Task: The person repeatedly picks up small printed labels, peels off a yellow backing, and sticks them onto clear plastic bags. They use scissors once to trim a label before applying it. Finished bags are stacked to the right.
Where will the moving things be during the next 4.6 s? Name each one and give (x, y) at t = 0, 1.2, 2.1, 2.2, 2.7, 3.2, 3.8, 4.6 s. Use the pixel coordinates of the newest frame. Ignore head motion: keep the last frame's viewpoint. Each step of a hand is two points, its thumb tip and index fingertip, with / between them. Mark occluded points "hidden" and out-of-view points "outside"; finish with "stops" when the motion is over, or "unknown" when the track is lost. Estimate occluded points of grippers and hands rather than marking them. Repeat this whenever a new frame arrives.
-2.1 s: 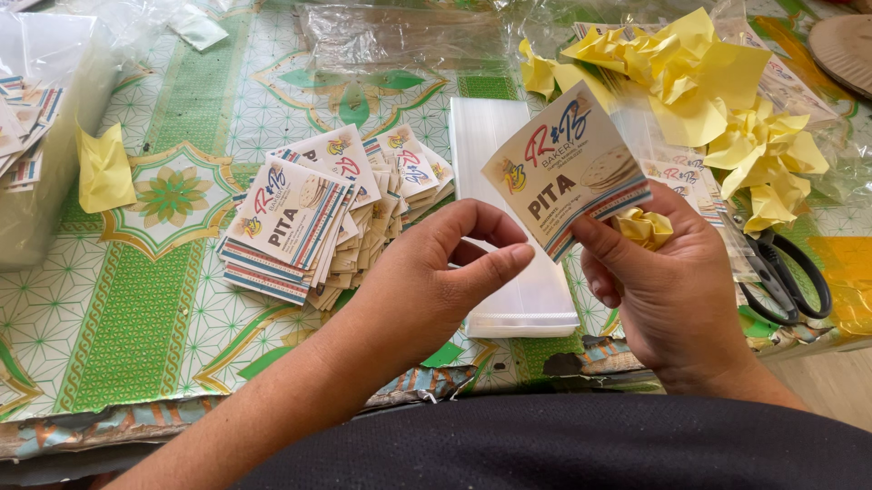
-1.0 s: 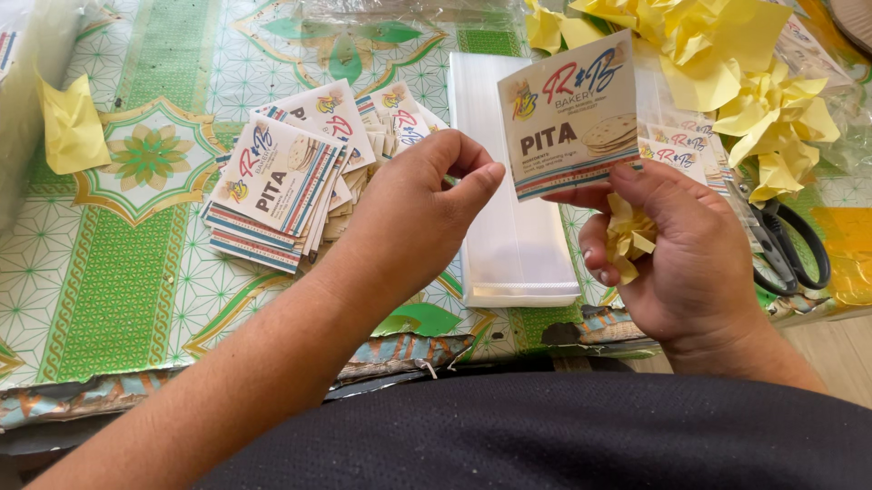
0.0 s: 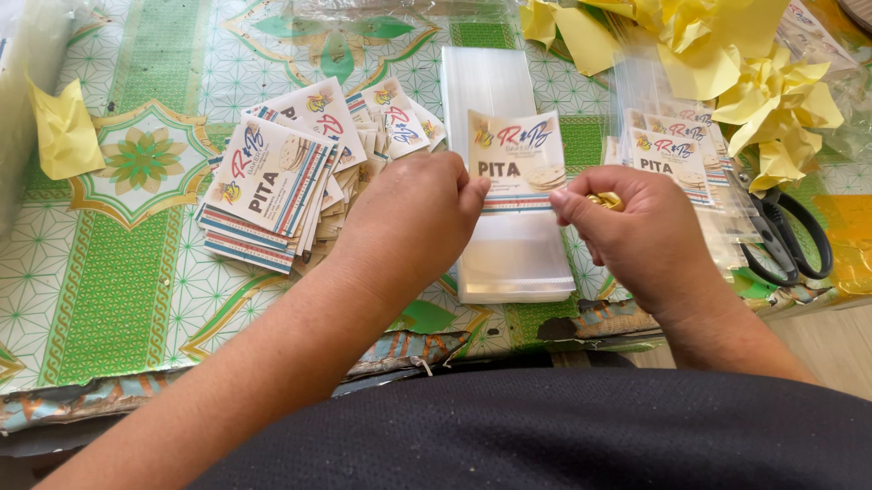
PITA bakery label: (516, 163) (511, 173) (510, 174) (521, 173) (682, 151) stops
PITA bakery label: (268, 174) (268, 174) (268, 174) (268, 174) (268, 174) (268, 174) (268, 174) (271, 154)
clear plastic bag: (504, 174) (504, 174) (512, 163) (521, 162) (679, 143) (677, 150) stops
crumpled yellow backing paper wad: (605, 201) (586, 196) (592, 198) (597, 198) (779, 162) (661, 177) (596, 206) (612, 211)
left hand: (487, 180)/(460, 197) (487, 194)/(455, 138) (477, 193)/(438, 136) (477, 193)/(438, 136) (479, 194)/(440, 136) (510, 217)/(432, 138) (494, 204)/(456, 128) (359, 156)/(308, 83)
right hand: (556, 200)/(557, 215) (539, 209)/(551, 175) (555, 200)/(556, 204) (562, 199)/(557, 202) (732, 166)/(718, 149) (627, 187)/(617, 157) (567, 198)/(568, 162) (574, 200)/(556, 189)

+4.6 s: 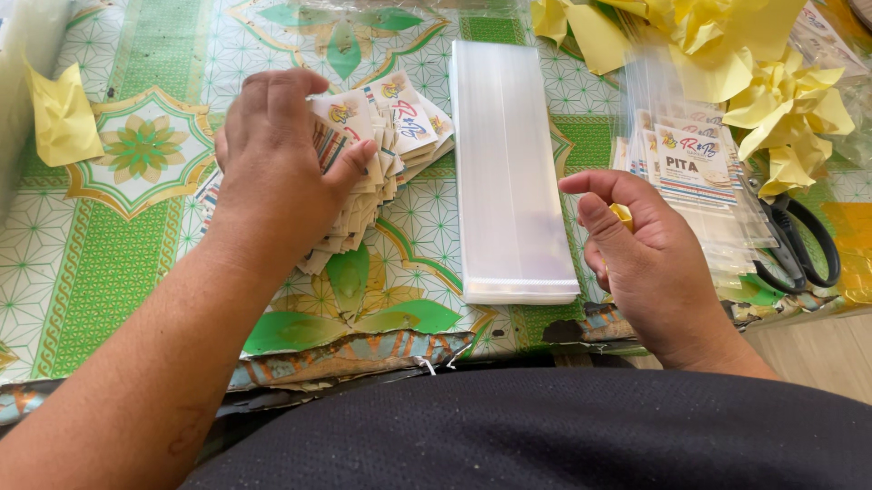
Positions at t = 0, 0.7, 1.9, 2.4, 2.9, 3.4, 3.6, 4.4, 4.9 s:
PITA bakery label: (279, 150) (331, 94) (500, 239) (493, 245) (499, 247) (495, 249) (503, 268) (539, 278) (521, 247)
crumpled yellow backing paper wad: (620, 215) (622, 218) (615, 215) (611, 217) (600, 216) (596, 217) (593, 224) (652, 201) (614, 229)
yellow backing sheet: hidden hidden hidden hidden hidden hidden hidden (578, 243) (574, 200)
left hand: (366, 153)/(317, 79) (313, 46)/(293, 9) (490, 221)/(506, 190) (486, 228)/(525, 161) (493, 228)/(524, 178) (514, 241)/(549, 179) (533, 241)/(537, 234) (523, 263)/(511, 226) (511, 201)/(475, 152)
right hand: (582, 203)/(563, 191) (568, 222)/(560, 186) (586, 215)/(565, 209) (567, 223)/(555, 207) (563, 225)/(552, 210) (567, 217)/(550, 223) (565, 229)/(550, 247) (611, 209)/(620, 207) (648, 194)/(575, 184)

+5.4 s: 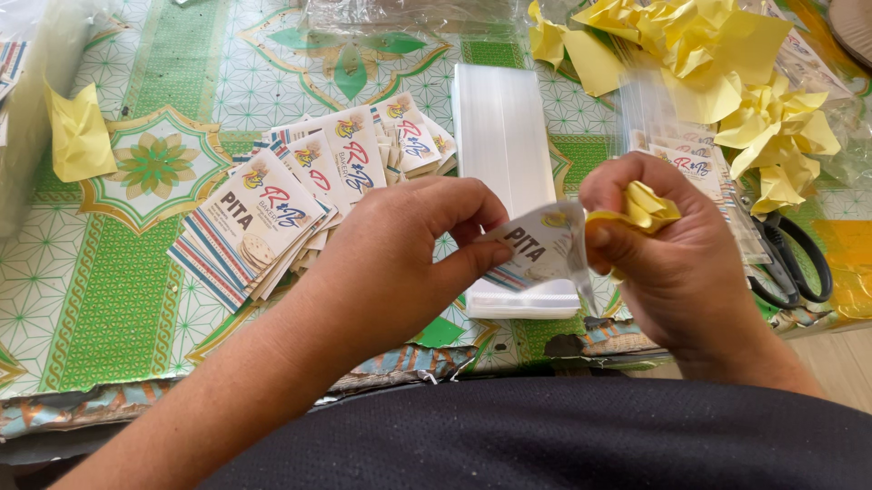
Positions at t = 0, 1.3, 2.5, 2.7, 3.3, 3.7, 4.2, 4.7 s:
PITA bakery label: (538, 250) (498, 85) (523, 187) (520, 192) (516, 191) (514, 194) (598, 174) (675, 189)
PITA bakery label: (258, 215) (258, 215) (258, 215) (258, 215) (258, 215) (258, 215) (258, 215) (259, 195)
clear plastic bag: (511, 182) (511, 182) (511, 182) (511, 182) (511, 182) (514, 185) (599, 166) (677, 178)
crumpled yellow backing paper wad: (644, 211) (630, 221) (599, 213) (589, 212) (580, 211) (584, 202) (699, 169) (750, 186)
left hand: (504, 255)/(493, 238) (482, 159)/(496, 132) (481, 202)/(456, 134) (479, 207)/(473, 145) (477, 209)/(463, 147) (479, 210)/(459, 150) (492, 221)/(465, 154) (373, 204)/(343, 110)
right hand: (602, 221)/(606, 230) (645, 160)/(590, 197) (554, 213)/(571, 222) (551, 220)/(576, 222) (552, 222)/(553, 146) (538, 220)/(564, 184) (652, 186)/(659, 143) (703, 198)/(720, 179)

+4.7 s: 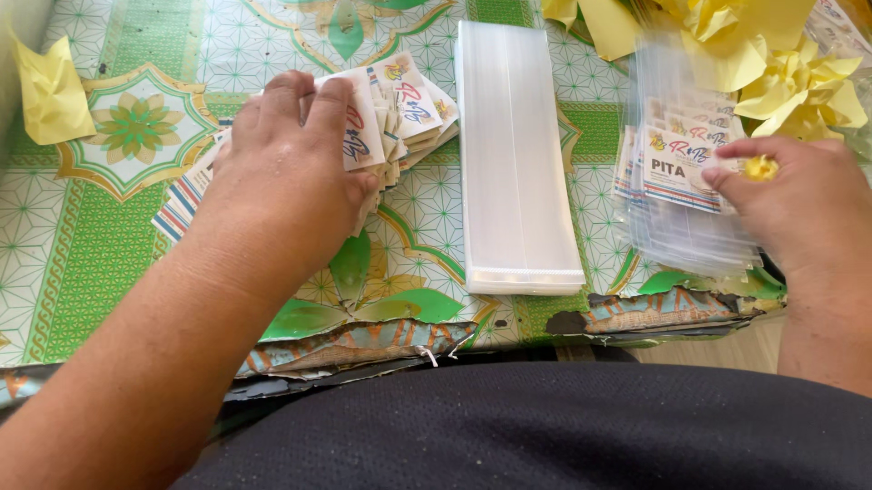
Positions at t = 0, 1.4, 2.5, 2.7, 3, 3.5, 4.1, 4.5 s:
PITA bakery label: (245, 170) (257, 132) (520, 189) (522, 189) (521, 198) (525, 200) (533, 210) (528, 178)
clear plastic bag: (685, 158) (692, 135) stops
crumpled yellow backing paper wad: (759, 167) (729, 169) (642, 199) (654, 204) (653, 199) (672, 197) (644, 210) (662, 200)
left hand: (368, 183)/(336, 82) (290, 162)/(213, 73) (513, 213)/(519, 174) (510, 200)/(525, 170) (508, 208)/(528, 178) (499, 201)/(561, 73) (515, 208)/(550, 209) (530, 213)/(529, 192)
right hand: (710, 180)/(728, 160) (667, 170)/(684, 142) (583, 196)/(586, 184) (627, 172)/(610, 172) (618, 187)/(603, 172) (616, 198)/(604, 179) (595, 216)/(582, 197) (601, 201)/(599, 187)

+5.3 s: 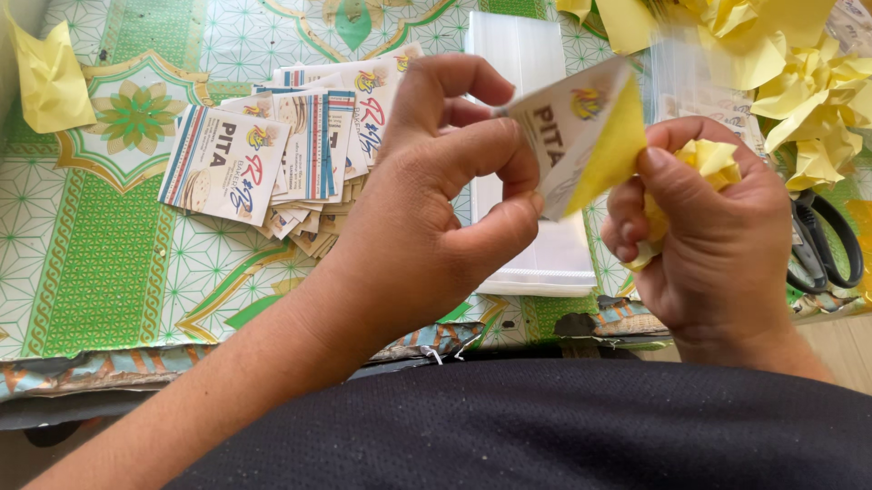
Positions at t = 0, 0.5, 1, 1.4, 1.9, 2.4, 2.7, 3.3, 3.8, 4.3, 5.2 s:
PITA bakery label: (565, 136) (564, 175) (490, 143) (516, 138) (520, 116) (522, 102) (522, 106) (543, 145) (551, 138) (582, 110) (537, 150)
crumpled yellow backing paper wad: (692, 180) (663, 233) (702, 234) (679, 200) (678, 193) (677, 184) (693, 178) (658, 215) (643, 202) (671, 196) (611, 187)
yellow backing sheet: (612, 152) (659, 169) (701, 236) (679, 200) (678, 193) (677, 184) (693, 178) hidden hidden hidden hidden
left hand: (531, 211)/(509, 205) (497, 201)/(485, 209) (422, 111)/(447, 91) (425, 107)/(453, 88) (446, 104)/(475, 85) (439, 111)/(482, 88) (445, 111)/(486, 85) (477, 125)/(505, 92) (526, 130)/(524, 115) (508, 163)/(491, 164) (496, 158)/(461, 149)
right hand: (649, 150)/(654, 141) (661, 137)/(629, 129) (796, 116)/(728, 216) (660, 156)/(647, 139) (776, 115)/(713, 223) (623, 217)/(641, 150) (662, 162)/(630, 177) (609, 205)/(584, 161) (581, 176)/(587, 159) (629, 157)/(618, 152) (559, 177)/(577, 191)

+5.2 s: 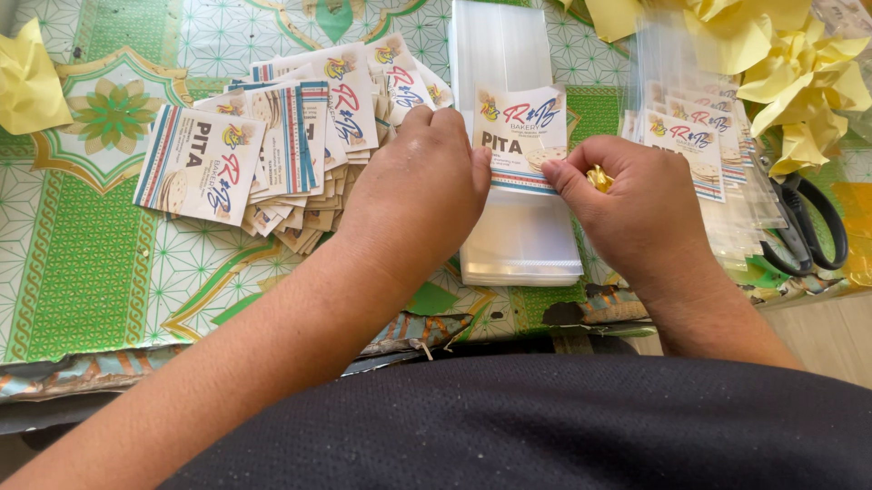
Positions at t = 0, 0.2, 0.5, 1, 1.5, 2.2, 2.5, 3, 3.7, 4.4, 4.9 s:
PITA bakery label: (522, 142) (517, 147) (512, 151) (510, 154) (519, 155) (675, 126) (695, 141) (696, 149) (690, 140) stops
PITA bakery label: (274, 142) (274, 142) (274, 142) (274, 142) (274, 142) (274, 142) (274, 142) (274, 142) (274, 142) (274, 142) (318, 84)
clear plastic bag: (512, 142) (512, 142) (512, 142) (511, 144) (519, 147) (674, 122) (689, 134) (690, 141) (684, 134) stops
crumpled yellow backing paper wad: (598, 178) (594, 180) (602, 177) (588, 168) (612, 163) (781, 139) (779, 152) (780, 152) (594, 185) (623, 170) (654, 201)
left hand: (482, 152)/(447, 143) (484, 164)/(449, 149) (487, 169)/(449, 135) (486, 177)/(458, 125) (483, 188)/(455, 129) (472, 193)/(451, 134) (496, 208)/(445, 134) (482, 218)/(444, 138) (500, 218)/(443, 136) (463, 179)/(440, 102) (360, 102)/(336, 44)
right hand: (546, 169)/(565, 183) (541, 172)/(563, 186) (541, 180)/(583, 188) (538, 180)/(551, 114) (565, 167)/(566, 176) (725, 147)/(720, 126) (721, 160)/(737, 136) (731, 157)/(757, 136) (586, 208)/(553, 127) (587, 173)/(571, 137) (603, 180)/(581, 175)

